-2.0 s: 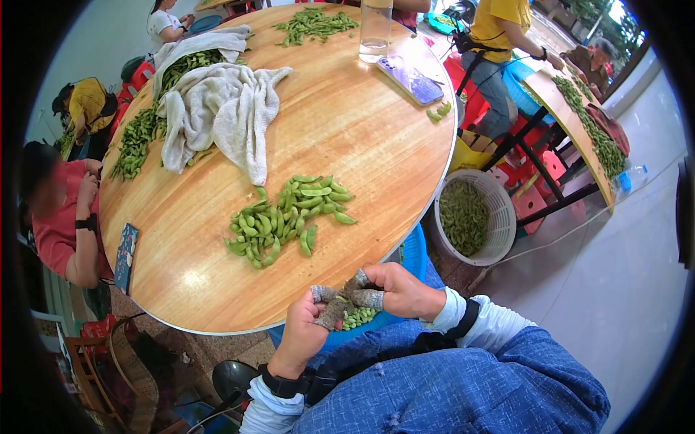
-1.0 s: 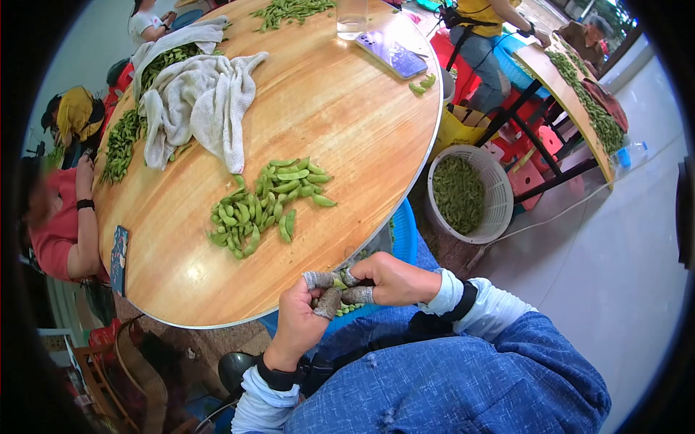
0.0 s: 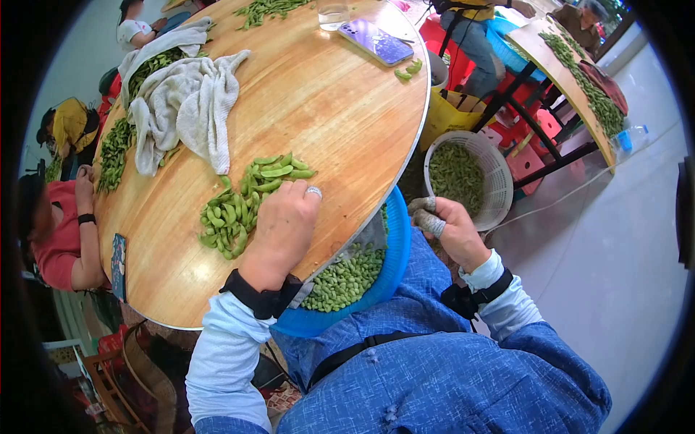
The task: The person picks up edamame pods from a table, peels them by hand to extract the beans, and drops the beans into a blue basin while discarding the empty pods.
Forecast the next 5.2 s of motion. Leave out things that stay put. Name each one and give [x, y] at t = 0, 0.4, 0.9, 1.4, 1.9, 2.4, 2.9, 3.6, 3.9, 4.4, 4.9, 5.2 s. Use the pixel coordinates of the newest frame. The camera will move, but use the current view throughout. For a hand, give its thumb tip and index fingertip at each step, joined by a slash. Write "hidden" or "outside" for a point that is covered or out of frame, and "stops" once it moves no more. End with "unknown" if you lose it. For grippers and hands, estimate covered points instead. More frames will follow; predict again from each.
green edamame pod: hidden [312, 244] [302, 256] [301, 278] [298, 266] [305, 269] [311, 266] [306, 265] [309, 272] [328, 280] hidden hidden
green edamame pod: hidden hidden hidden hidden hidden hidden hidden hidden hidden hidden [249, 238] [266, 256]
left hand: [303, 211]/[308, 204] [312, 247]/[304, 236] [308, 265]/[295, 246] [291, 279]/[303, 275] [296, 278]/[296, 270] [305, 280]/[303, 270] [311, 281]/[307, 270] [307, 284]/[298, 263] [300, 279]/[306, 270] [322, 296]/[324, 278] [248, 250]/[238, 247] [261, 267]/[254, 260]
right hand: [416, 216]/[408, 212] [346, 245]/[335, 234] [312, 262]/[303, 258] [308, 271]/[297, 264] [308, 271]/[302, 268] [312, 270]/[310, 276] [318, 269]/[311, 271] [313, 272]/[303, 267] [319, 279]/[316, 272] [344, 279]/[341, 271] [384, 231]/[378, 221] [302, 278]/[291, 255]

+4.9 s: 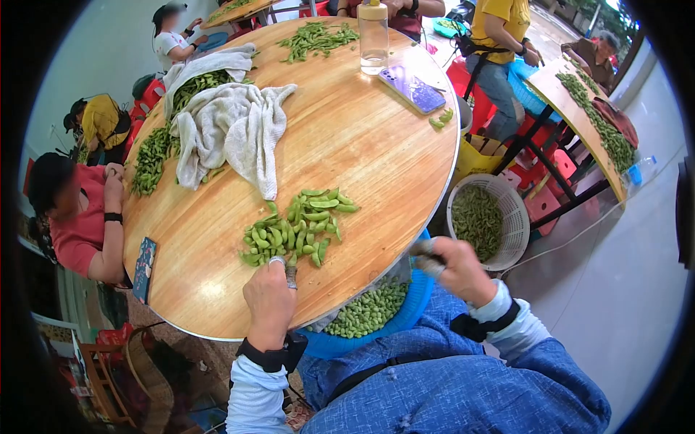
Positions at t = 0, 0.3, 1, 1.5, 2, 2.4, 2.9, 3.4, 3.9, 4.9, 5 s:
green edamame pod: [292, 260] [308, 278] [338, 297] [344, 297] [349, 290] [345, 286] [345, 296] [342, 298] [355, 282] stops
left hand: [290, 271]/[281, 267] [302, 287]/[297, 281] [336, 308]/[330, 297] [338, 309]/[336, 298] [345, 309]/[338, 295] [336, 297]/[341, 300] [346, 304]/[343, 303] [339, 299]/[342, 294] [347, 296]/[356, 299] [359, 307]/[359, 305] [356, 309]/[348, 301]
right hand: [419, 262]/[414, 254] [345, 298]/[336, 278] [348, 298]/[341, 300] [352, 298]/[345, 300] [355, 294]/[348, 293] [352, 290]/[347, 289] [355, 303]/[352, 297] [361, 307]/[353, 297] [362, 290]/[353, 290] stops

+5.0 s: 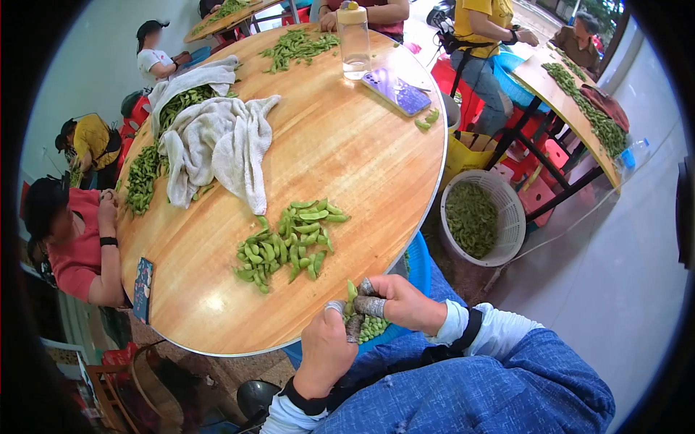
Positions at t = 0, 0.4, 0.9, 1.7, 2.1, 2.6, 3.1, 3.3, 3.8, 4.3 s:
green edamame pod: [352, 293] [343, 308] [356, 315] hidden hidden hidden hidden hidden hidden hidden
green edamame pod: hidden hidden hidden hidden [294, 287] [310, 292] [333, 299] [337, 301] [337, 308] [330, 310]
left hand: [352, 319]/[344, 312] [340, 315]/[347, 313] [352, 332]/[364, 314] [298, 274]/[292, 252] [297, 288]/[281, 274] [308, 303]/[308, 299] [330, 311]/[329, 308] [335, 313]/[333, 307] [344, 313]/[332, 306] [311, 302]/[331, 312]
right hand: [357, 305]/[349, 305] [359, 321]/[353, 311] [380, 323]/[375, 317] [427, 264]/[421, 252] [326, 310]/[316, 291] [351, 298]/[340, 289] [342, 303]/[335, 304] [345, 302]/[339, 303] [349, 302]/[342, 305] [348, 305]/[335, 306]

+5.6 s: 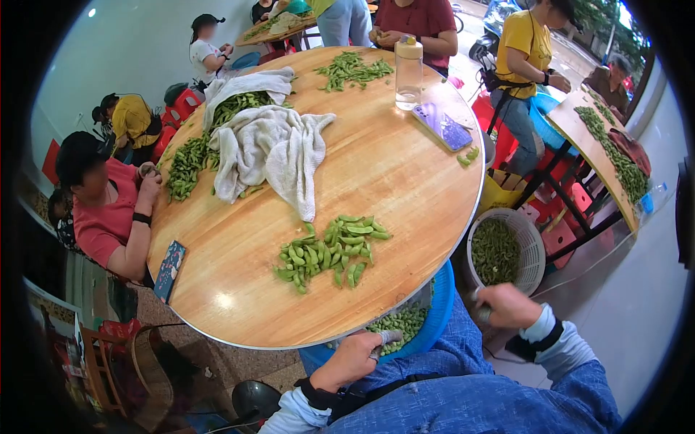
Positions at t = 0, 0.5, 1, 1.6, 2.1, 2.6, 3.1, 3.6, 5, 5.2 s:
left hand: [384, 352]/[399, 334] [358, 377]/[361, 368] outside outside outside [330, 425]/[327, 420] [350, 396]/[351, 389] [298, 378]/[298, 370] [294, 249]/[297, 239] [292, 252]/[296, 244]
right hand: [483, 312]/[476, 303] [447, 376]/[437, 371] [443, 379]/[428, 372] [436, 381]/[419, 371] [443, 382]/[420, 371] [473, 373]/[451, 372] [493, 367]/[480, 368] [427, 322]/[419, 312] [393, 318]/[388, 306] [395, 315]/[391, 303]

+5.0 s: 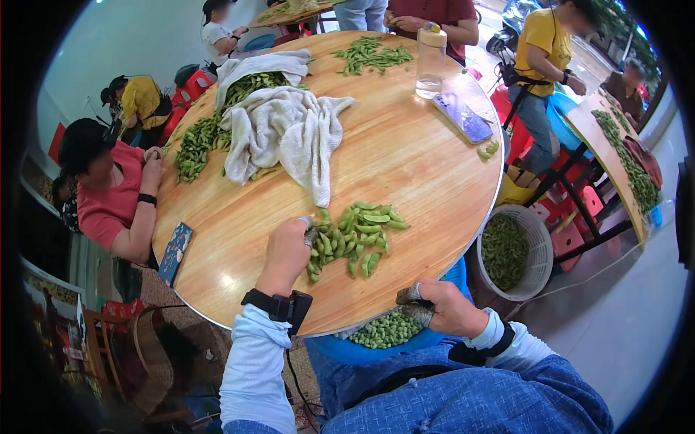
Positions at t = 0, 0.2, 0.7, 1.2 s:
left hand: [307, 235]/[310, 225] [305, 238]/[309, 230] [307, 233]/[307, 227] [370, 320]/[367, 314]
right hand: [408, 312]/[403, 300] [410, 310]/[406, 297] [410, 314]/[405, 301] [389, 310]/[378, 308]

